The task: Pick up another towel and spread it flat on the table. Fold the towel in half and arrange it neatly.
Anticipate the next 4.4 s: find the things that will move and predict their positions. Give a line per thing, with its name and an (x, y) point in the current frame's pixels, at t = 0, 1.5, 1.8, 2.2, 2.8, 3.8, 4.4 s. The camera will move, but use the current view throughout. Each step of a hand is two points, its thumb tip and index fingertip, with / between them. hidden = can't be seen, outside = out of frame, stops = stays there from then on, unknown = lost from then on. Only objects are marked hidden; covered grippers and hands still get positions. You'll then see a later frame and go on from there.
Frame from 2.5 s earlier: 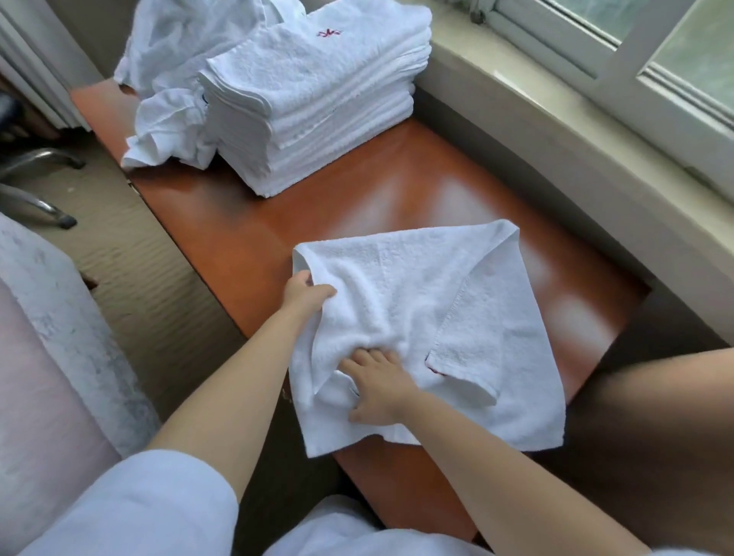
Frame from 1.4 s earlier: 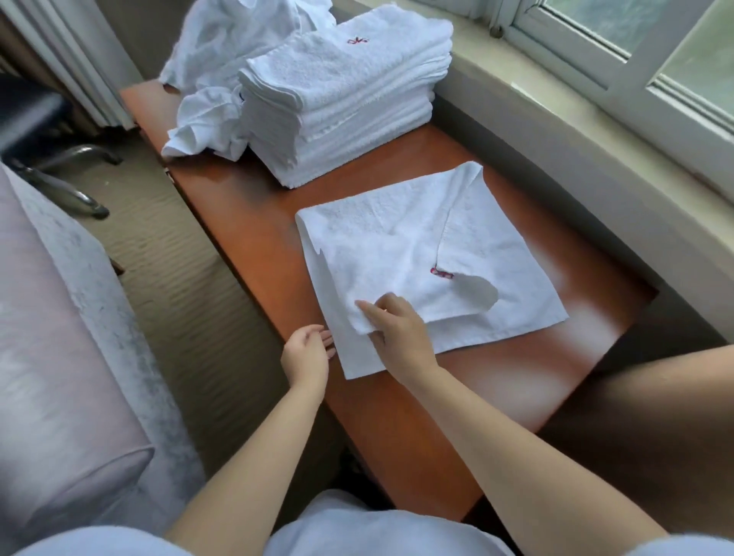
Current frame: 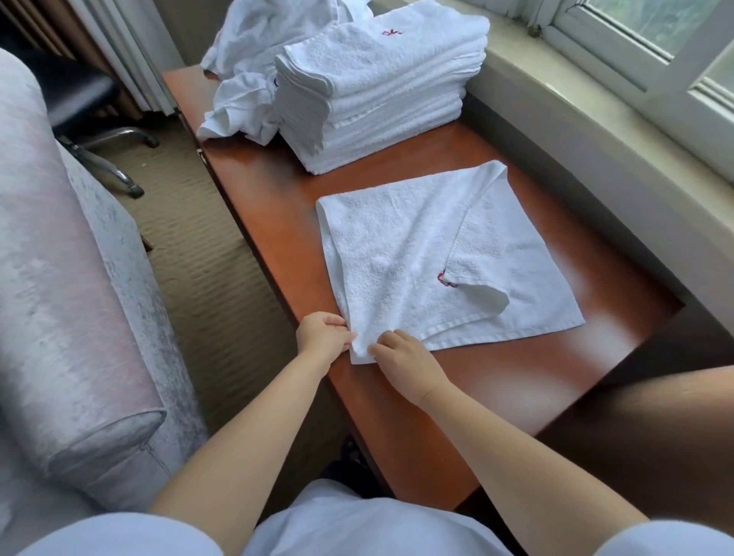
white towel with red flower logo: (436, 258) (406, 268) (423, 268) (417, 273) (417, 282) (437, 309) (441, 327)
left hand: (351, 337)/(345, 324) (399, 334)/(401, 306) (379, 334)/(387, 326) (351, 345)/(366, 332) (304, 355)/(317, 313) (342, 374)/(334, 371) (307, 382)/(316, 412)
right hand: (395, 365)/(386, 363) (475, 306)/(484, 308) (537, 324)/(530, 327) (529, 339)/(556, 329) (535, 368)/(561, 360) (579, 380)/(586, 373) (581, 400)/(581, 401)

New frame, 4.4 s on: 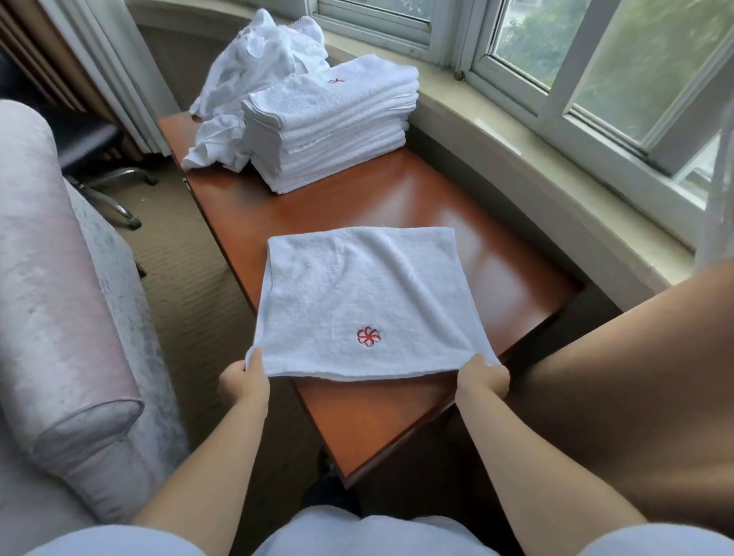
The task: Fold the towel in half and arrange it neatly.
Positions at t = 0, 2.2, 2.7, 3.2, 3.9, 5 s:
white towel with red flower logo: (367, 304) (366, 304) (370, 292) (374, 276) (370, 278) (365, 267)
left hand: (256, 354)/(262, 377) (279, 289)/(265, 305) unknown
right hand: (483, 359)/(489, 364) (467, 315)/(477, 322) unknown

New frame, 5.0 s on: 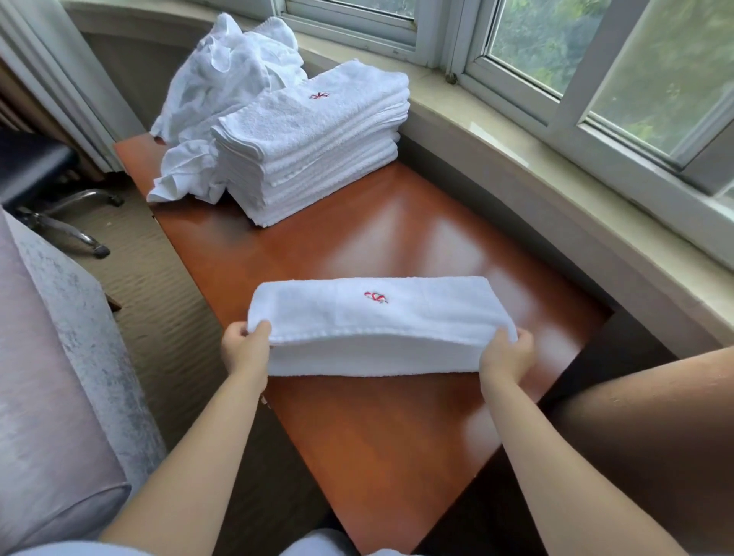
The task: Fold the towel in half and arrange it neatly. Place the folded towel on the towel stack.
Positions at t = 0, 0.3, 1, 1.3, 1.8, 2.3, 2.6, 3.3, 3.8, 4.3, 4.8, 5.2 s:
white towel with red flower logo: (376, 319) (374, 327) (331, 392) (221, 375) (103, 270) (72, 138) (59, 63) outside outside outside (293, 70) (288, 81)
left hand: (263, 330)/(261, 331) (270, 350)/(268, 358) (235, 359)/(232, 347) (126, 330)/(132, 313) (52, 186)/(57, 182) (47, 69)/(43, 67) (83, 13)/(39, 3) outside outside outside (356, 48)/(366, 40) (340, 66)/(357, 57)
right hand: (507, 333)/(506, 332) (488, 354)/(497, 351) (408, 335)/(421, 331) (289, 301)/(302, 289) (175, 200)/(189, 205) (141, 72)/(139, 79) (147, 18)/(142, 22) outside outside (244, 47)/(246, 47) (255, 105)/(269, 123) (252, 125)/(263, 140)

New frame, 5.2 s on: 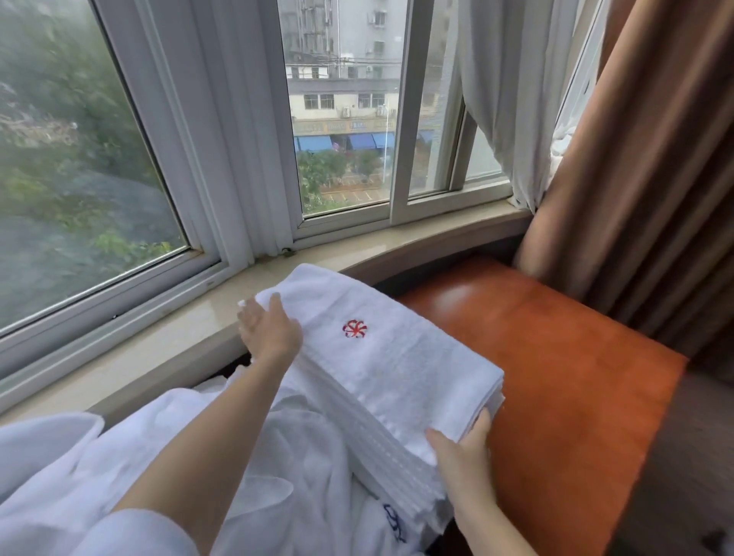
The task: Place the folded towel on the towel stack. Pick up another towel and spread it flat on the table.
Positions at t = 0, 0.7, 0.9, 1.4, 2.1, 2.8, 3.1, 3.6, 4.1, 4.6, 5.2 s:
white towel with red flower logo: hidden hidden hidden outside outside outside outside outside outside (593, 498) (588, 422)
left hand: (283, 319)/(273, 299) (327, 339)/(316, 318) (325, 343)/(324, 334) (142, 470)/(189, 427) outside outside outside outside outside (583, 459)/(574, 454) (569, 387)/(564, 378)
right hand: (424, 422)/(460, 397) (410, 390)/(431, 359) (409, 380)/(419, 359) (253, 485)/(270, 471) outside/(244, 470) (263, 548)/outside outside/(321, 496) outside outside (616, 441)/(605, 451) (619, 385)/(594, 392)

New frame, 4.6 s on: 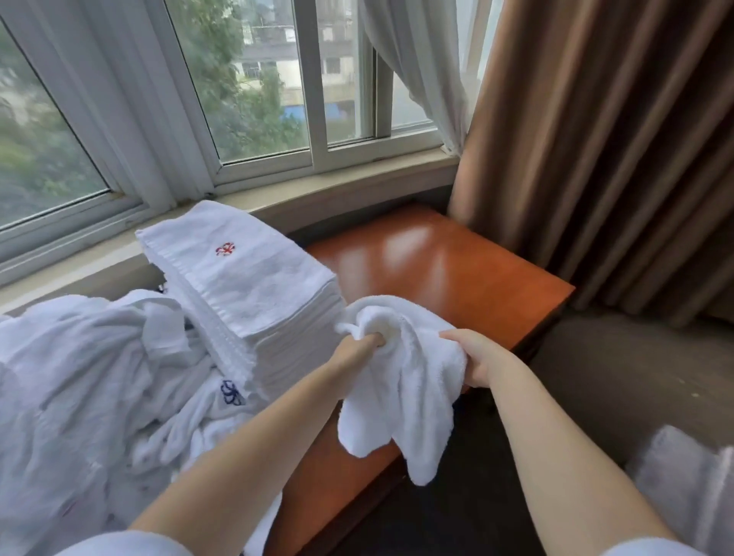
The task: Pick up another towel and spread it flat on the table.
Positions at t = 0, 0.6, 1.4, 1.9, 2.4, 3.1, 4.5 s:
white towel with red flower logo: (401, 378) (433, 329) (475, 275) (478, 258) (511, 237) (413, 249) (469, 269)
left hand: (381, 341)/(384, 342) (414, 298)/(417, 293) (448, 255)/(450, 254) (449, 247)/(457, 248) (490, 233)/(494, 234) (427, 270)/(430, 275) (441, 256)/(459, 260)
right hand: (433, 336)/(438, 350) (469, 299)/(454, 309) (478, 242)/(475, 255) (479, 231)/(473, 242) (476, 219)/(486, 219) (441, 238)/(426, 234) (439, 246)/(443, 249)

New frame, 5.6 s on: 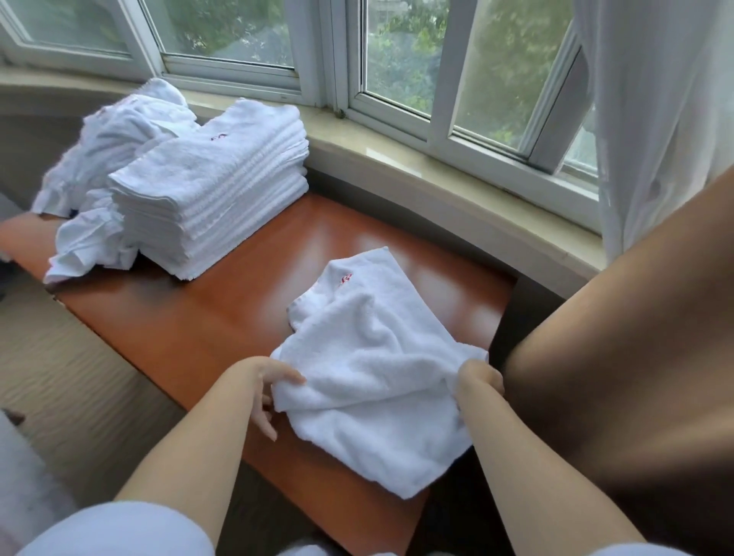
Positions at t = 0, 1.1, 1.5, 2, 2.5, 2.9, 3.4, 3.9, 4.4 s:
white towel with red flower logo: (378, 373) (358, 321) (357, 348) (352, 347) (344, 351) (351, 328) (352, 340) (344, 354) (339, 361)
left hand: (310, 388)/(282, 389) (277, 346)/(264, 353) (255, 391)/(240, 386) (275, 329)/(245, 328) (286, 310)/(276, 308) (279, 283)/(274, 285) (273, 335)/(269, 329) (295, 321)/(305, 311) (315, 307)/(316, 305)
right hand: (504, 391)/(490, 383) (441, 352)/(445, 354) (452, 380)/(461, 386) (422, 321)/(445, 318) (377, 288)/(384, 303) (409, 276)/(411, 271) (409, 322)/(440, 325) (399, 296)/(399, 290) (352, 315)/(374, 305)

